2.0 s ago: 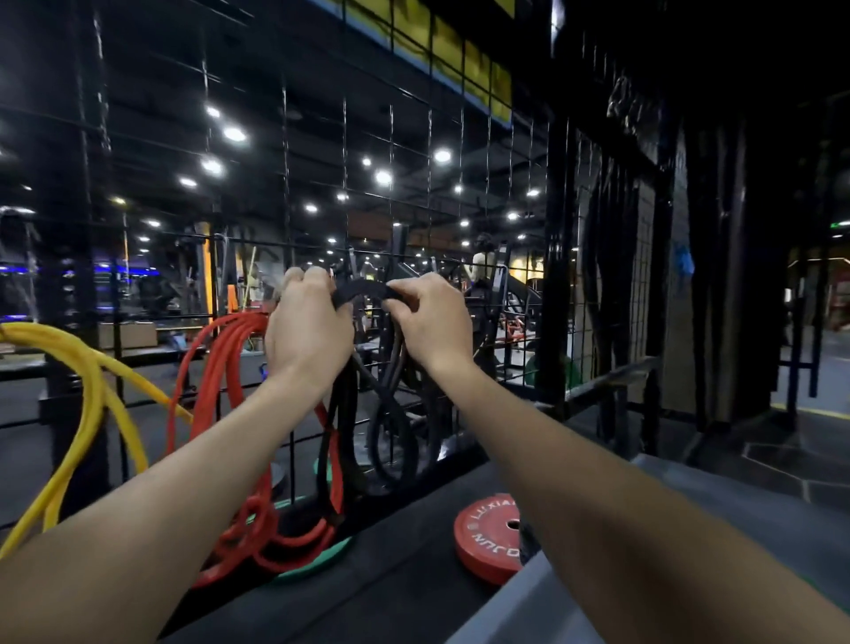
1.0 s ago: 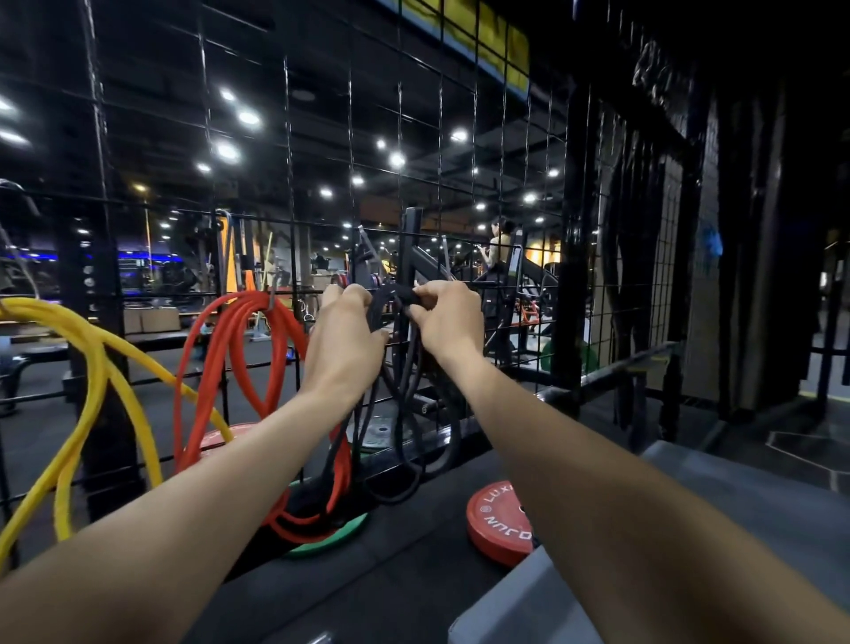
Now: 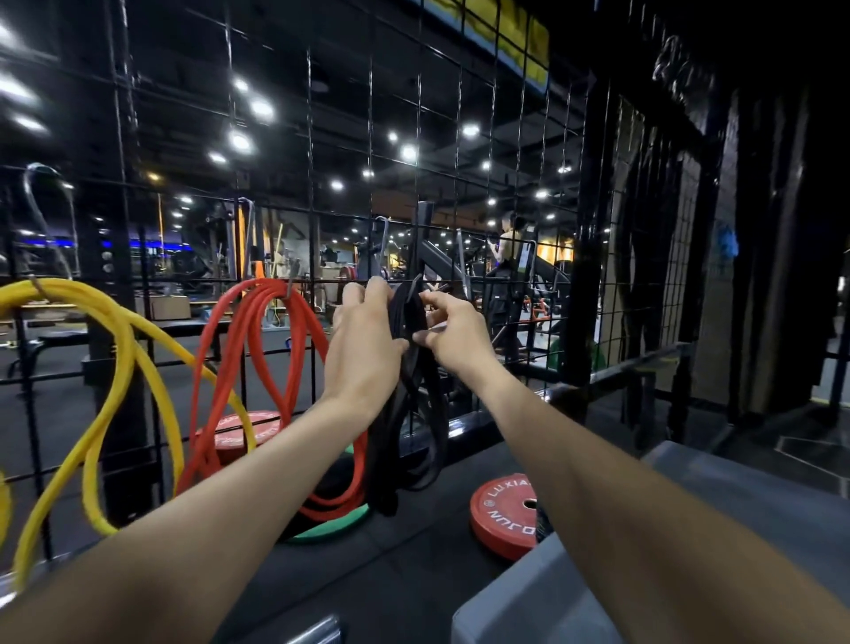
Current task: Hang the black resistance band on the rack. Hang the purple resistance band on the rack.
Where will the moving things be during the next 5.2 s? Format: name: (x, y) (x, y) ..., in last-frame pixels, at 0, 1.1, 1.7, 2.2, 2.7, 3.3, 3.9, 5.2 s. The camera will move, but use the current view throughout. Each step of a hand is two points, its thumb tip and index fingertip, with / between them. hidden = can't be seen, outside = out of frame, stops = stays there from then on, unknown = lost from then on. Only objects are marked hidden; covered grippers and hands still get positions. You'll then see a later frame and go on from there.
black resistance band: (409, 398) (372, 357) stops
left hand: (404, 335)/(392, 295) (418, 360)/(435, 314) (696, 578)/(681, 548) (740, 556)/(710, 557) (741, 606)/(711, 610) outside/(836, 562) outside outside
right hand: (420, 334)/(411, 295) (449, 374)/(444, 342) (750, 592)/(744, 567) outside outside outside outside outside

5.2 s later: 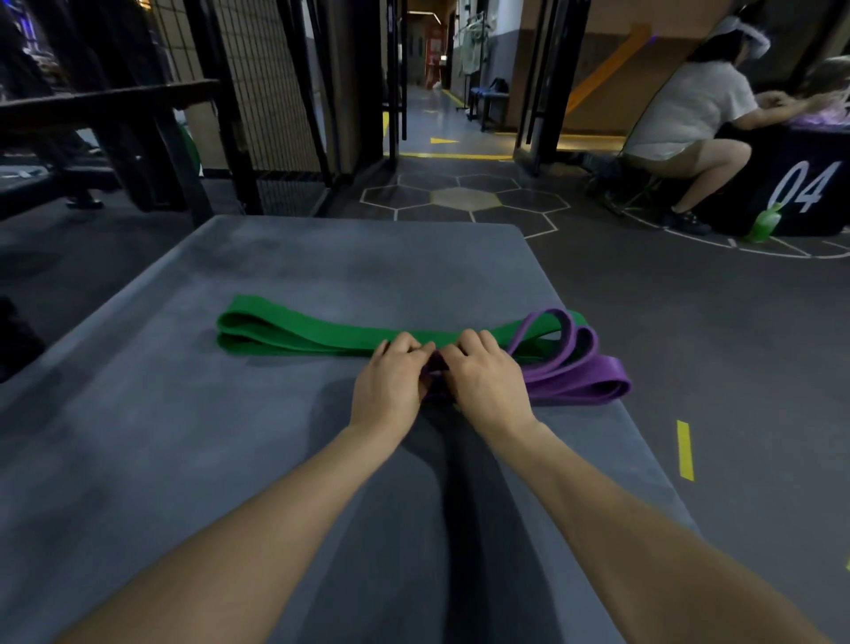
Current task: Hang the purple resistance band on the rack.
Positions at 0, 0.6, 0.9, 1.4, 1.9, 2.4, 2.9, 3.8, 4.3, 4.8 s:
purple resistance band: (545, 372) (424, 412) (99, 323) hidden hidden hidden hidden hidden hidden hidden
left hand: (427, 366)/(432, 338) (357, 276)/(376, 229) (30, 207)/(55, 85) unknown
right hand: (455, 385)/(456, 372) (402, 274)/(411, 267) (112, 112)/(151, 113) unknown

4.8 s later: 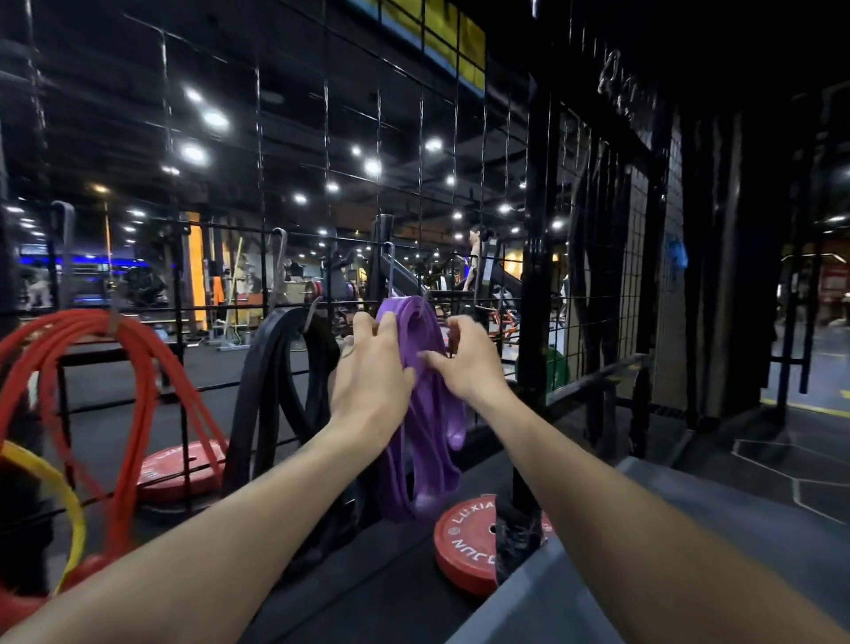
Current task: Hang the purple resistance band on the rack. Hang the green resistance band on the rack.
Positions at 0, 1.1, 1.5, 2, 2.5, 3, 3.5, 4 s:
purple resistance band: (422, 405) (405, 392) (391, 378) (415, 432) stops
left hand: (408, 361)/(391, 314) (391, 421)/(413, 374) (409, 435)/(422, 409) (591, 580)/(600, 552) (721, 578)/(672, 568) (727, 622)/(698, 602) (637, 577)/(632, 562) (715, 599)/(667, 547)
right hand: (417, 353)/(438, 326) (428, 422)/(432, 419) (430, 436)/(440, 396) (650, 549)/(655, 522) outside outside outside/(681, 616) (734, 587)/(747, 588)

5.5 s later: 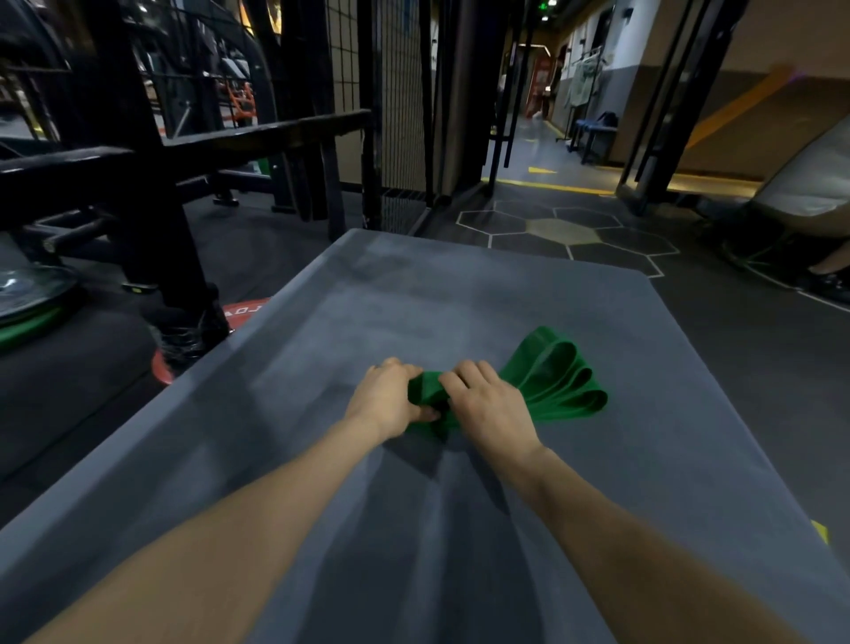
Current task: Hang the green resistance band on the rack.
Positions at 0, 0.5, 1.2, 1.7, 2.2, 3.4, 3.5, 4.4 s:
green resistance band: (518, 388) (447, 388) hidden hidden outside hidden hidden hidden
left hand: (439, 414)/(426, 382) (433, 302)/(407, 287) outside outside outside outside outside outside
right hand: (455, 403)/(455, 400) (447, 287)/(441, 271) outside outside outside outside outside (56, 107)/(59, 45)

